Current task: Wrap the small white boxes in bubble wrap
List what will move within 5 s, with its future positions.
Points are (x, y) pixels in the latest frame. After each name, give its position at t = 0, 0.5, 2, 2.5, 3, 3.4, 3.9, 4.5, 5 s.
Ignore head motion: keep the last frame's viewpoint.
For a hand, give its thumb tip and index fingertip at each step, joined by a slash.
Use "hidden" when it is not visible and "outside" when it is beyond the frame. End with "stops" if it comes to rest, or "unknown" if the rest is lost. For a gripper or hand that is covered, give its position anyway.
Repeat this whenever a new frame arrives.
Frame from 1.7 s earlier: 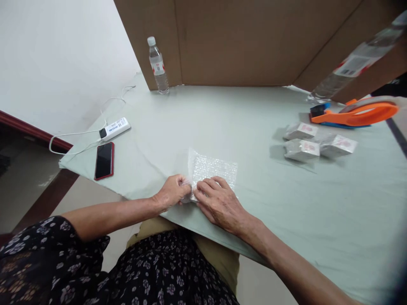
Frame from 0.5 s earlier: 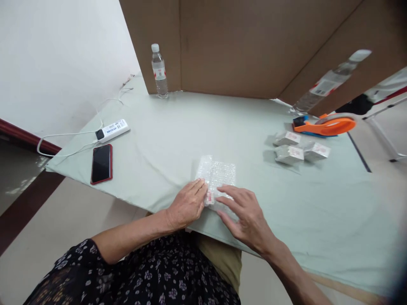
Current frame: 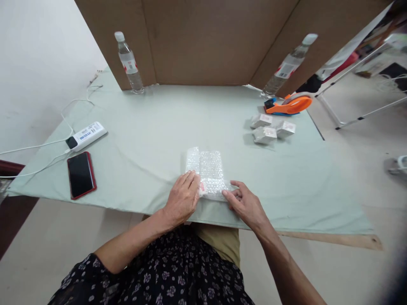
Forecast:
left hand: (198, 189)/(201, 175) (201, 188)/(202, 176) (201, 187)/(202, 179) (201, 188)/(203, 180) (196, 191)/(201, 187) (198, 200)/(202, 184) (200, 195)/(206, 183) (206, 191)/(206, 192) (206, 191)/(212, 185)
right hand: (224, 189)/(228, 183) (213, 183)/(220, 190) (211, 184)/(218, 194) (210, 190)/(203, 190) (208, 195)/(202, 188) (206, 199)/(205, 185) (216, 194)/(217, 197) (216, 187)/(218, 194) (217, 192)/(218, 174)

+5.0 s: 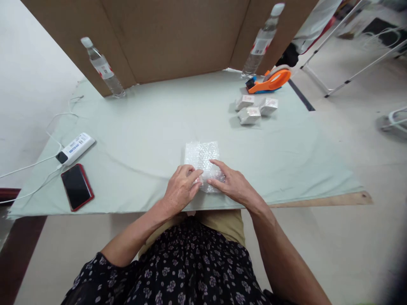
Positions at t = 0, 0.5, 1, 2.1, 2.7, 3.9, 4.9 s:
clear bubble wrap sheet: (203, 165) (206, 167) (207, 167) (201, 165) (196, 164) (192, 165) (191, 165)
left hand: (198, 180)/(203, 173) (197, 188)/(200, 171) (191, 189)/(198, 175) (197, 180)/(206, 170) (194, 182)/(198, 163) (188, 174)/(182, 175) (181, 173)/(178, 174)
right hand: (209, 179)/(209, 161) (206, 180)/(217, 185) (207, 176)/(214, 182) (203, 169)/(212, 156) (197, 185)/(198, 161) (196, 182)/(192, 163) (196, 181)/(189, 164)

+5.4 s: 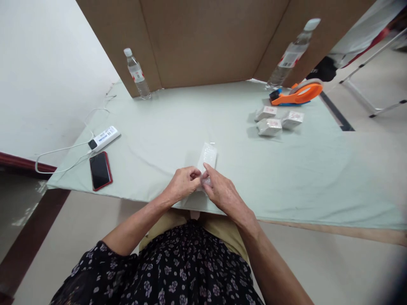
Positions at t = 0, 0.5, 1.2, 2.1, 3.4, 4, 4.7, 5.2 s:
left hand: (199, 179)/(202, 179) (202, 181)/(207, 178) (204, 182)/(207, 180) (206, 184)/(209, 181) (207, 184)/(213, 179) stops
right hand: (206, 183)/(200, 164) (208, 187)/(209, 165) (210, 187)/(207, 164) (217, 171)/(206, 166) (214, 158)/(217, 163) (218, 161)/(219, 166) (209, 158)/(216, 164) (211, 158)/(214, 163)

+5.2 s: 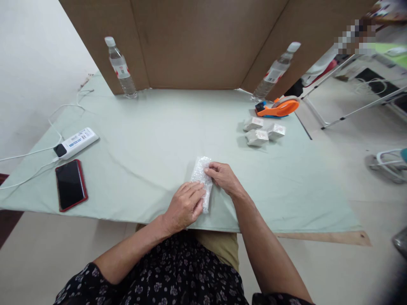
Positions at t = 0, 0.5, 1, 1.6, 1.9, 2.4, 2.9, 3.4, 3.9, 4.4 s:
left hand: (201, 199)/(209, 193) (201, 199)/(209, 193) (200, 199)/(204, 186) (199, 198)/(199, 182) (198, 198)/(199, 184) (198, 198)/(199, 185) (198, 198)/(199, 185) (199, 198)/(206, 184) stops
right hand: (204, 169)/(207, 173) (204, 169)/(207, 174) (215, 182)/(211, 182) (202, 181)/(197, 184) (202, 179)/(194, 179) (204, 170)/(200, 171) (204, 165)/(196, 160) (202, 162)/(198, 161) (215, 173)/(215, 176) (198, 165)/(203, 166)

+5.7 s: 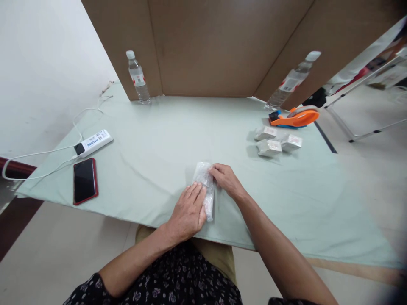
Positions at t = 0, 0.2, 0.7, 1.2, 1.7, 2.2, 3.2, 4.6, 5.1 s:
clear bubble wrap sheet: (204, 188) (205, 189) (204, 190) (205, 190) (205, 189) (202, 197) (200, 205) (200, 196) (199, 196)
left hand: (201, 206)/(207, 189) (201, 207)/(207, 190) (201, 207)/(202, 185) (202, 206)/(207, 189) (202, 207)/(207, 190) (200, 201)/(194, 180) (194, 207)/(202, 191) stops
right hand: (210, 168)/(212, 176) (203, 168)/(210, 176) (212, 186)/(208, 186) (212, 182)/(208, 179) (201, 174)/(207, 178) (202, 182)/(202, 185) (204, 213)/(195, 203) (206, 191)/(199, 187) (206, 201)/(206, 189)

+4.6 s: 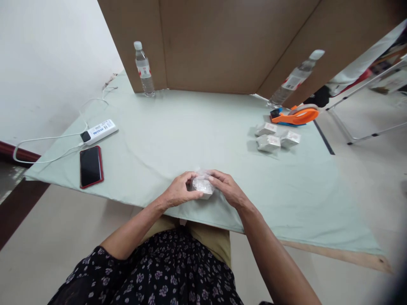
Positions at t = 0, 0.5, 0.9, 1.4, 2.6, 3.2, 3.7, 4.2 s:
left hand: (203, 193)/(202, 179) (202, 193)/(203, 179) (203, 194)/(203, 178) (204, 196)/(206, 180) (203, 192)/(202, 175) (203, 189)/(202, 170) (204, 185)/(201, 177) (200, 173)/(201, 172)
right hand: (208, 178)/(202, 176) (208, 188)/(208, 178) (207, 186)/(199, 179) (206, 187)/(199, 180) (203, 167)/(200, 169) (203, 169)/(201, 172) (204, 173)/(201, 175) (205, 173)/(200, 173)

